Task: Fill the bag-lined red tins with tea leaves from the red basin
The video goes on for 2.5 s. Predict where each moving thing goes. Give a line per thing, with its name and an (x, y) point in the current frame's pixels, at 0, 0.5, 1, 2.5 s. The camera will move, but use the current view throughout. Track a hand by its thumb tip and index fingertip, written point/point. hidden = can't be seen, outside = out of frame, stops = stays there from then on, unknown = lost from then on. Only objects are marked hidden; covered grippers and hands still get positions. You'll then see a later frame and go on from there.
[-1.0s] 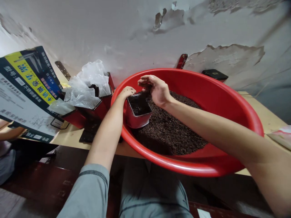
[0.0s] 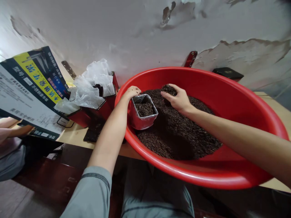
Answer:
handful of dark tea leaves: (169, 91) (147, 88) hidden hidden
right hand: (160, 93)/(162, 88) (142, 80)/(144, 83) (150, 77)/(143, 88) (158, 118)/(161, 110)

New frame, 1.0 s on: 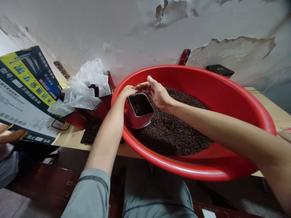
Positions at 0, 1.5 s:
right hand: (146, 76)/(140, 87) (155, 117)/(158, 109)

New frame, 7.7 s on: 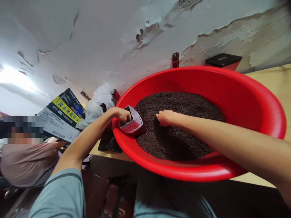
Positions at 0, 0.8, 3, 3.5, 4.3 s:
left hand: (126, 124)/(129, 125) (132, 99)/(132, 101) unknown
right hand: (160, 124)/(158, 118) (153, 121)/(158, 118) (119, 108)/(121, 105) (150, 104)/(154, 97) (152, 101)/(157, 100)

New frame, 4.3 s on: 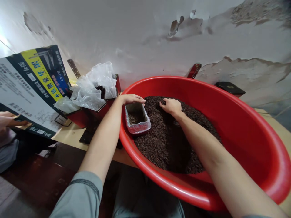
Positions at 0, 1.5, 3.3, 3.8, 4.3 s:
left hand: (146, 102)/(144, 104) (138, 104)/(141, 104) (143, 103)/(144, 104) unknown
right hand: (160, 102)/(163, 103) (134, 104)/(135, 102) (137, 106)/(138, 104) unknown

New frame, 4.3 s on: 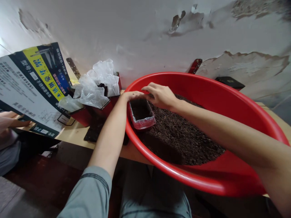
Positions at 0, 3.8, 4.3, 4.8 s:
handful of dark tea leaves: hidden (150, 94) (144, 93) hidden
right hand: (144, 96)/(141, 92) (148, 81)/(145, 81) (140, 83)/(147, 82) (148, 86)/(150, 89)

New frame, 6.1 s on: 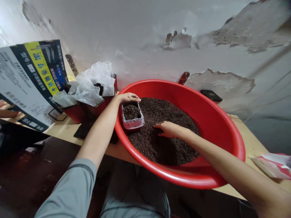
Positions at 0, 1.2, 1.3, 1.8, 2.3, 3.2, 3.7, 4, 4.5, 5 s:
left hand: (140, 101)/(140, 102) (134, 113)/(135, 111) (133, 116)/(135, 114) (128, 114)/(130, 115) (128, 112)/(131, 113) (125, 106)/(129, 108) (127, 108)/(132, 110) (127, 96)/(129, 95) (126, 94)/(128, 93) (121, 90)/(123, 89)

